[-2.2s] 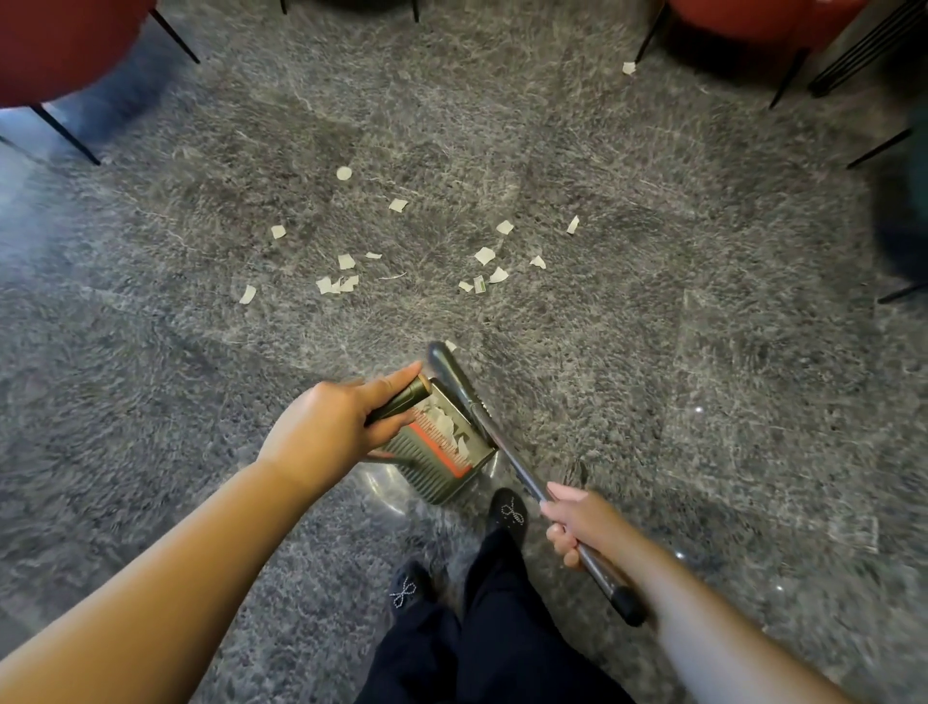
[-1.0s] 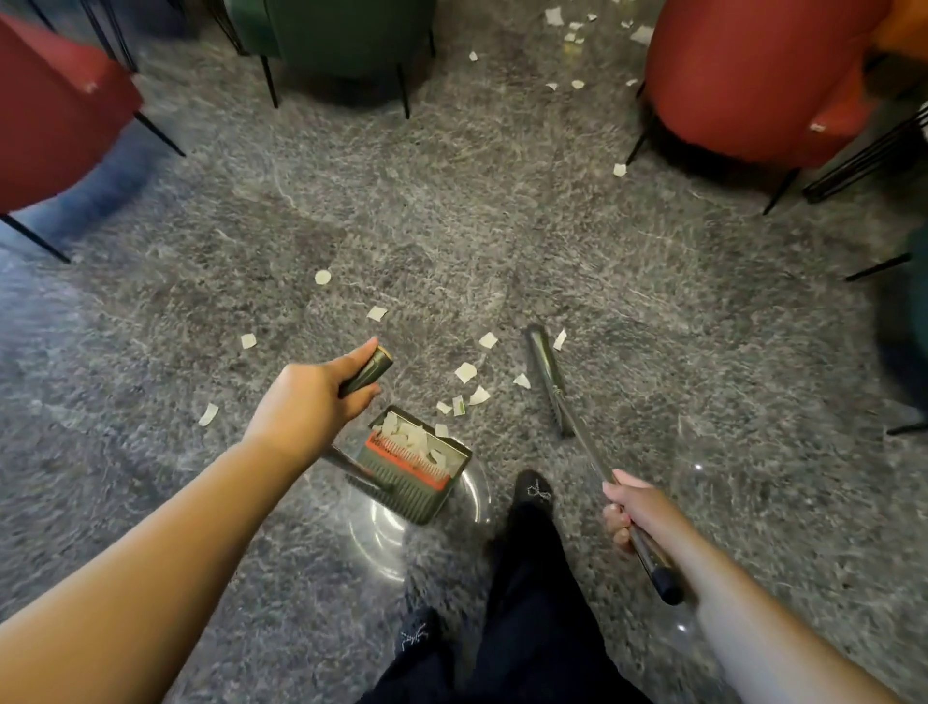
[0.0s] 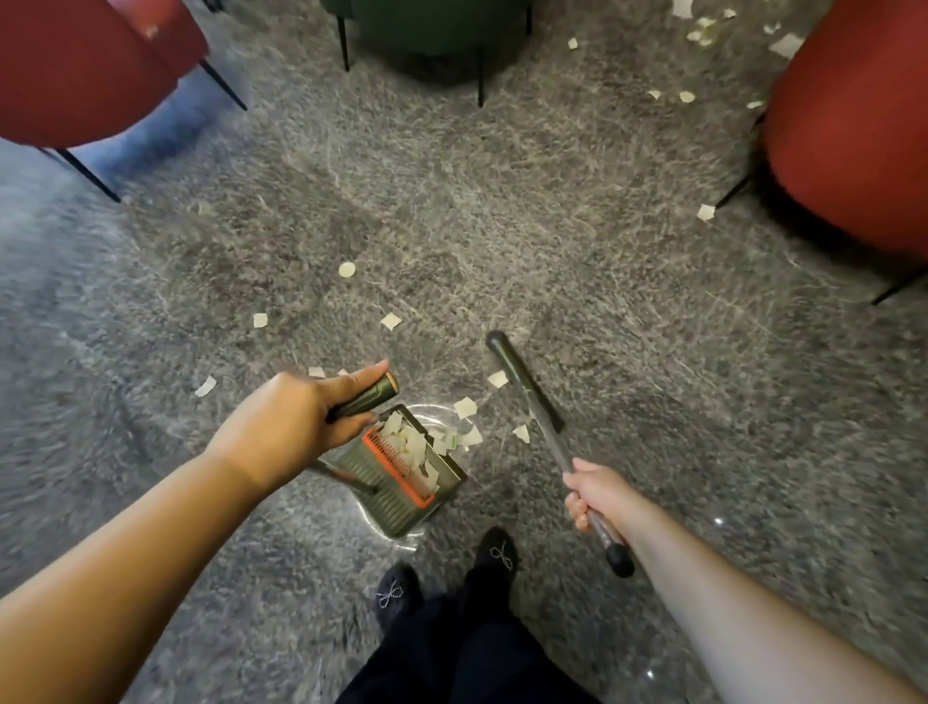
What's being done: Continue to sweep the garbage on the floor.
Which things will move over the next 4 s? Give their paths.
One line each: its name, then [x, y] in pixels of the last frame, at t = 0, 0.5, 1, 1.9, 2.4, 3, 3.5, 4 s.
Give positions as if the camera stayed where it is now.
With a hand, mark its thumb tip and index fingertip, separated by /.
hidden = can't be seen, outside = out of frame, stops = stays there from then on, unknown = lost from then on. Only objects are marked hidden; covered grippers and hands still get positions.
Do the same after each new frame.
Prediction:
green long-handled dustpan with orange comb: [399, 473] [337, 524] [301, 543] [234, 543] [154, 504] [175, 372] [114, 302] [66, 284]
broom with metal handle: [545, 428] [435, 506] [449, 492] [394, 493] [380, 386] [367, 277] [279, 293] [247, 266]
left hand: [366, 425]/[380, 364] [306, 498]/[321, 421] [279, 511]/[288, 443] [184, 542]/[174, 472] [80, 503]/[49, 440] [79, 369]/[34, 323] [49, 295]/[8, 251] [16, 302]/outside
right hand: [568, 481]/[574, 460] [466, 559]/[469, 527] [482, 548]/[491, 514] [430, 535]/[438, 505] [409, 421]/[422, 398] [392, 294]/[399, 286] [311, 299]/[316, 295] [277, 270]/[283, 263]

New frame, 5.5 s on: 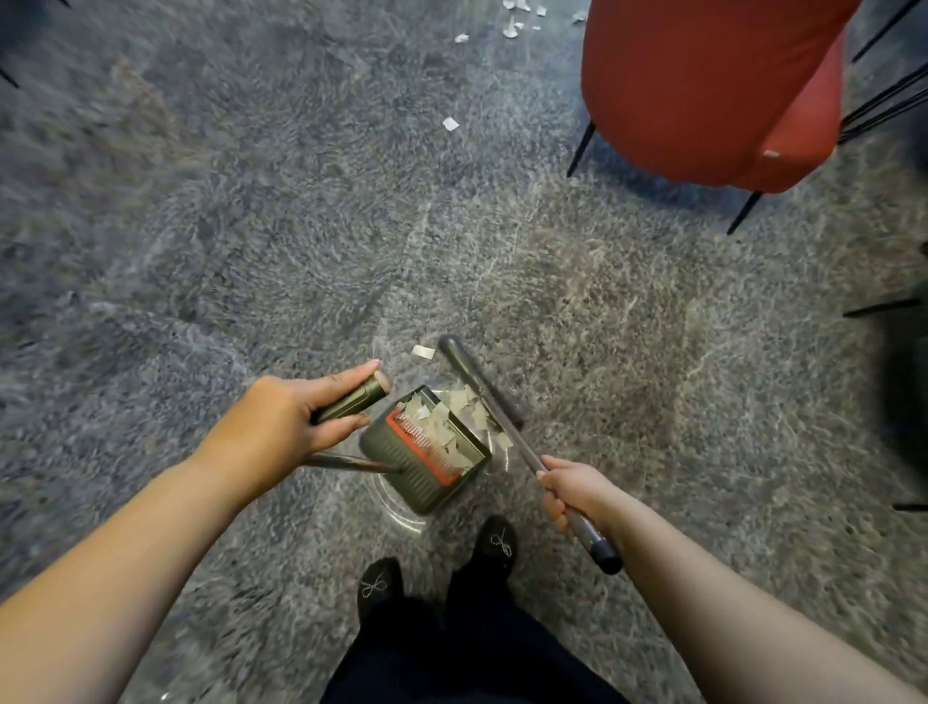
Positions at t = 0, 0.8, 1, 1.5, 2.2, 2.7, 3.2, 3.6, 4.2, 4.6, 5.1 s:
green long-handled dustpan with orange comb: [423, 451] [364, 501] [342, 519] [311, 545] [283, 574] [314, 550] [313, 554] [307, 551] [274, 563] [249, 519] [271, 395]
broom with metal handle: [515, 437] [501, 480] [515, 482] [429, 524] [440, 555] [519, 514] [432, 534] [448, 509] [398, 535] [401, 490] [422, 353]
left hand: [363, 425]/[379, 364] [306, 490]/[312, 420] [279, 501]/[300, 440] [278, 507]/[294, 445] [266, 526]/[280, 466] [274, 527]/[289, 465] [279, 531]/[287, 472] [271, 528]/[285, 467] [264, 523]/[279, 462] [208, 503]/[195, 434] [242, 357]/[231, 297]
right hand: [542, 478]/[535, 460] [537, 535]/[534, 500] [542, 535]/[539, 504] [465, 582]/[462, 545] [470, 629]/[475, 583] [529, 570]/[533, 538] [458, 594]/[463, 554] [470, 569]/[471, 532] [425, 590]/[428, 550] [433, 557]/[441, 513] [450, 387]/[446, 367]

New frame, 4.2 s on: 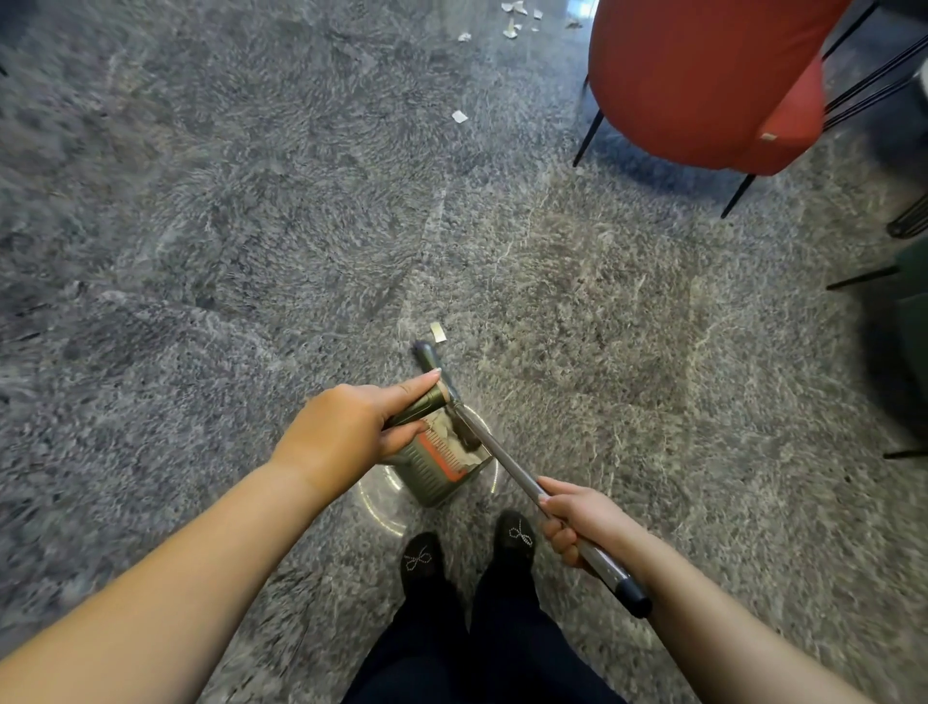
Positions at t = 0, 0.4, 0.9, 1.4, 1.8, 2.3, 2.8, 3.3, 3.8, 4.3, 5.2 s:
green long-handled dustpan with orange comb: [438, 459] [410, 422] [406, 317] [411, 262] [407, 285] [434, 183] [399, 39] outside outside outside outside
broom with metal handle: [505, 460] [511, 414] [508, 296] [470, 296] [482, 303] [509, 219] [497, 91] outside outside outside outside
left hand: [420, 427]/[437, 367] [364, 411]/[359, 342] [374, 284]/[365, 227] [375, 275]/[365, 209] [368, 290]/[361, 220] [375, 200]/[345, 105] [345, 41]/outside outside outside outside outside
right hand: [542, 502]/[532, 473] [555, 466]/[547, 434] [541, 323]/[529, 310] [503, 316]/[490, 310] [525, 318]/[509, 311] [555, 242]/[540, 234] [536, 107]/[528, 106] [531, 13]/[526, 15] outside outside outside

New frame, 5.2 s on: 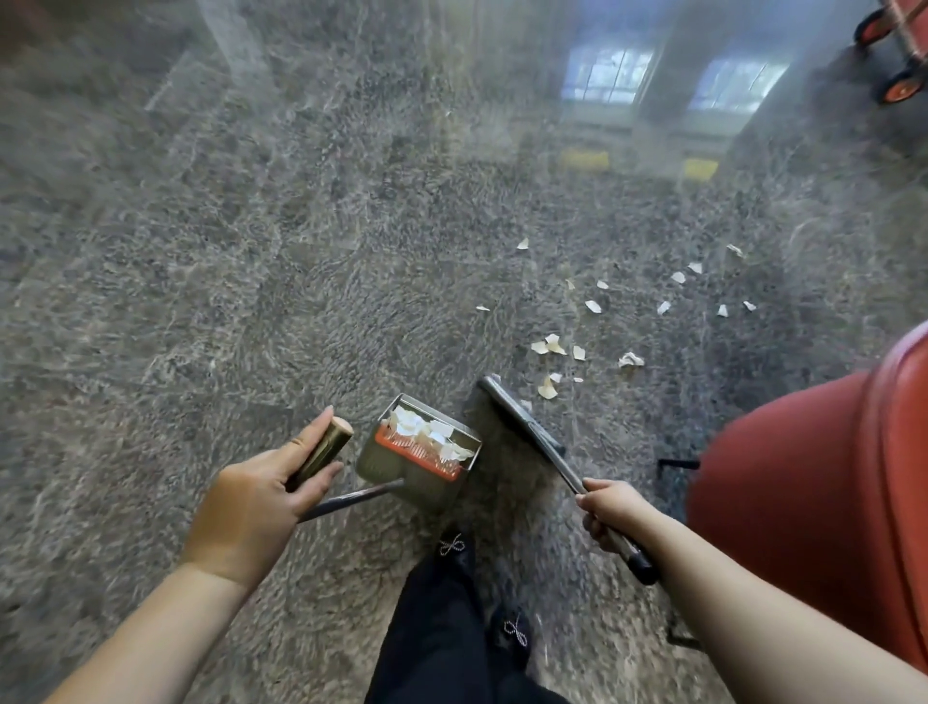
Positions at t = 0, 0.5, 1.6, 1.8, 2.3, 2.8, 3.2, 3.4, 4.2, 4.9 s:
green long-handled dustpan with orange comb: [418, 454] [444, 344] [522, 229] [503, 242] [477, 257] [470, 252] [469, 254] [468, 253] [469, 259] [477, 244]
broom with metal handle: [554, 459] [614, 363] [582, 292] [550, 296] [520, 319] [561, 298] [550, 312] [528, 320] [536, 309] [548, 271]
left hand: [344, 470]/[326, 410] [391, 348]/[387, 293] [481, 209]/[482, 153] [473, 225]/[477, 186] [460, 238]/[466, 197] [438, 250]/[447, 189] [436, 247]/[449, 203] [435, 248]/[452, 203] [446, 247]/[457, 205] [431, 231]/[437, 182]
right hand: [580, 501]/[569, 487] [627, 409]/[625, 399] [604, 324]/[597, 317] [574, 330]/[573, 321] [551, 334]/[543, 340] [596, 325]/[581, 324] [571, 347]/[568, 335] [552, 353]/[548, 341] [556, 336]/[551, 329] [580, 297]/[574, 291]

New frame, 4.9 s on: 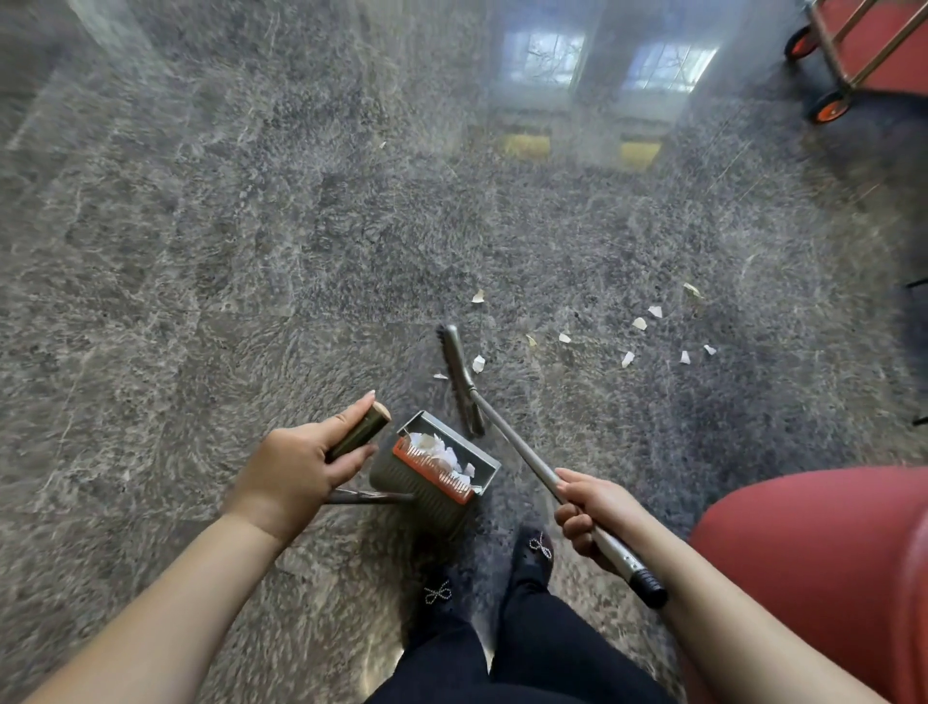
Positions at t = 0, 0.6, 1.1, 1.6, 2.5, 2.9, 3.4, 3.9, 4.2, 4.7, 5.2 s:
green long-handled dustpan with orange comb: [432, 470] [453, 299] [442, 266] [418, 314] [406, 344] [418, 338] [531, 294] [645, 243] [706, 208] [742, 178] [768, 153]
broom with metal handle: [519, 444] [555, 265] [525, 282] [475, 363] [491, 350] [488, 377] [628, 317] [761, 293] [802, 284] [831, 254] [794, 256]
left hand: [370, 452]/[372, 391] [416, 310]/[404, 248] [407, 274]/[400, 217] [389, 306]/[372, 246] [373, 333]/[373, 279] [390, 327]/[392, 268] [497, 272]/[503, 220] [621, 213]/[633, 172] [681, 181]/[695, 142] [709, 162]/[738, 122] [746, 131]/[750, 115]
right hand: [561, 492]/[551, 466] [584, 290]/[580, 284] [554, 305]/[542, 304] [511, 383]/[497, 380] [513, 372]/[503, 367] [523, 408]/[509, 401] [644, 357]/[642, 339] [776, 322]/[771, 317] [819, 308]/[815, 310] [838, 274]/[833, 277] [803, 277]/[797, 278]

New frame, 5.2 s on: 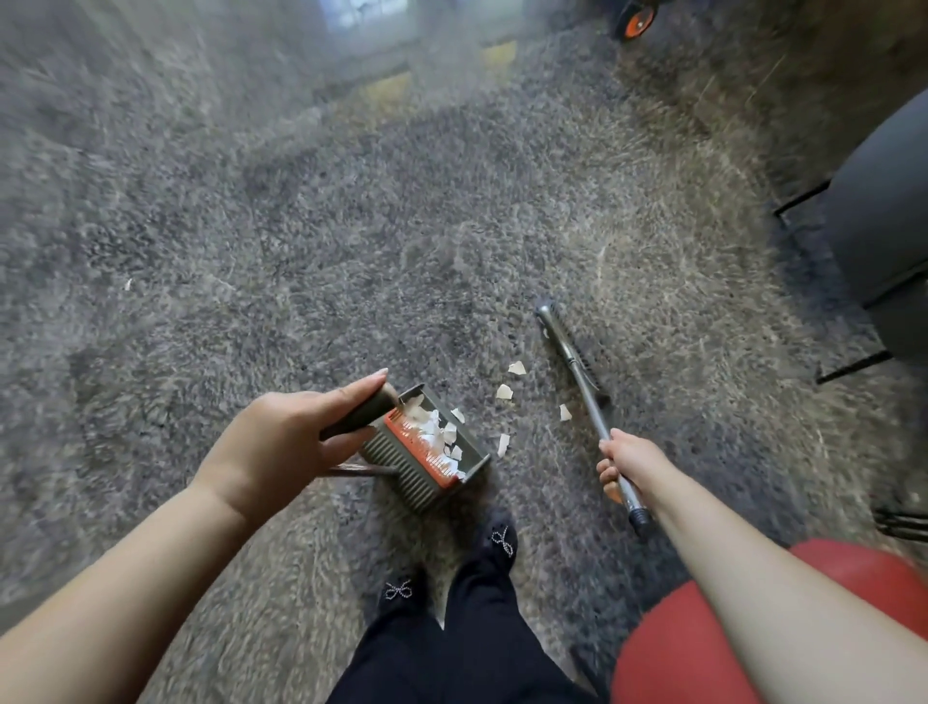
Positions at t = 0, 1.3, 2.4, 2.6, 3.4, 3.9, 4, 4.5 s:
green long-handled dustpan with orange comb: [423, 451] [286, 506] [277, 516] [271, 524] outside outside outside outside
broom with metal handle: [590, 404] [451, 464] [422, 480] [416, 504] [93, 504] outside outside outside
left hand: [369, 439]/[381, 377] [254, 493]/[250, 415] [239, 505]/[254, 430] [222, 517]/[229, 443] outside outside outside outside
right hand: [603, 448]/[603, 428] [467, 507]/[470, 480] [453, 523]/[450, 495] [455, 547]/[452, 517] [147, 515]/[140, 499] outside outside outside

